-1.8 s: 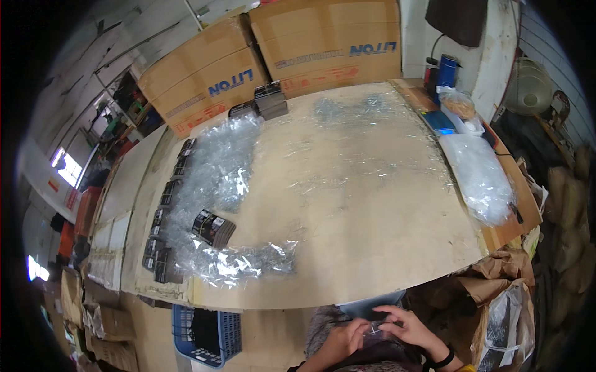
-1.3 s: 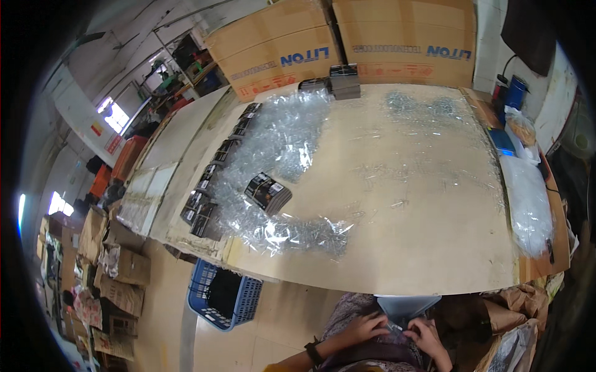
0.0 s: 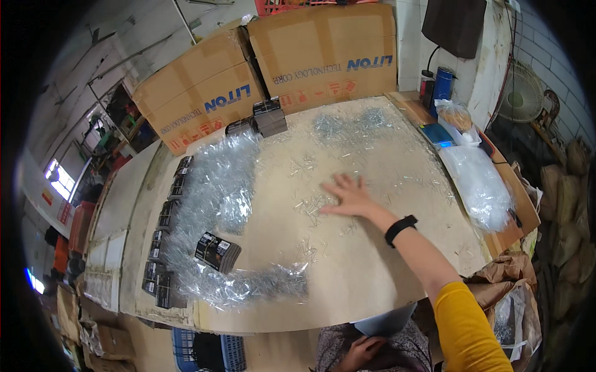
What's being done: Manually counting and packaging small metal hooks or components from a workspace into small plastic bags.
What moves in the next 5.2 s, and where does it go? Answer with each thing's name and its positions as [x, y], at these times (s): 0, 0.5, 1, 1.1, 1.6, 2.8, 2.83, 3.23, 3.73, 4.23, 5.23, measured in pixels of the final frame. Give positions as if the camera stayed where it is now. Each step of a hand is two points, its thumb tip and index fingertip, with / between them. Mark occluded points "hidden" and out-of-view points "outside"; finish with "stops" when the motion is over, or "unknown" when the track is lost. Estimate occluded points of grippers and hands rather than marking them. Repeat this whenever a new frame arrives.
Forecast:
small clear plastic bag: hidden hidden hidden hidden hidden [391, 348] [391, 349] [381, 340] [376, 296] [291, 280] [288, 283]
bunch of small metal hooks: [326, 197] [377, 259] [381, 290] [385, 300] hidden hidden hidden hidden hidden hidden hidden
left hand: [378, 347]/[384, 340] [387, 345]/[387, 340] [386, 351]/[385, 344] [386, 353]/[386, 346] [386, 351]/[385, 345] [386, 354]/[387, 351] [385, 354]/[386, 352] [387, 347]/[389, 329] [371, 308]/[370, 297] [306, 287]/[300, 273] [311, 292]/[305, 274]
right hand: [327, 211]/[333, 181] [399, 260]/[378, 251] [368, 323]/[371, 283] [369, 336]/[373, 297] [390, 339]/[389, 315] [396, 353]/[389, 345] [397, 353]/[389, 346] [405, 341]/[390, 339] [392, 303]/[389, 278] [313, 218]/[309, 189] [366, 227]/[360, 202]

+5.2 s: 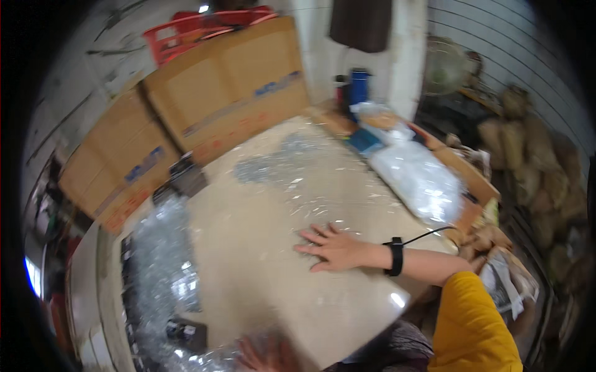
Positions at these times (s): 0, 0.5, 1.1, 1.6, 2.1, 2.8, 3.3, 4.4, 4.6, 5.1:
small clear plastic bag: hidden [444, 213] [389, 354] [386, 364] [383, 359] [368, 362] hidden [383, 359] stops
bunch of small metal hooks: [328, 237] [322, 247] [322, 247] [322, 247] [322, 247] [347, 300] [357, 340] hidden hidden hidden
left hand: [286, 347]/[272, 335] [313, 359]/[294, 350] [384, 360]/[379, 351] [383, 370]/outside [367, 366]/[368, 363] [377, 364]/[376, 359] [386, 369]/[381, 365] stops
right hand: [312, 269]/[297, 246] [438, 227]/[439, 221] [395, 351]/[392, 348] [392, 359]/[391, 360] [387, 341]/[393, 332] [353, 323]/[337, 307] [359, 367]/[344, 344] [393, 360]/[388, 354] [393, 356]/[387, 349] [401, 362]/[384, 363]

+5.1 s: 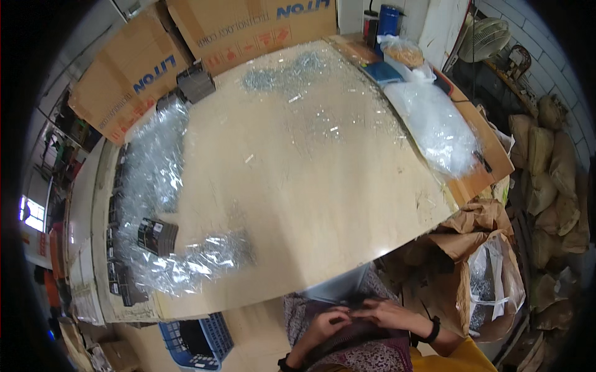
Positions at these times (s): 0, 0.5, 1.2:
small clear plastic bag: [352, 310] [229, 252] [233, 243]
left hand: [347, 323]/[348, 319] [230, 254]/[219, 244] [238, 261]/[225, 244]
right hand: [370, 317]/[351, 312] [347, 127]/[361, 105] [430, 179]/[428, 166]

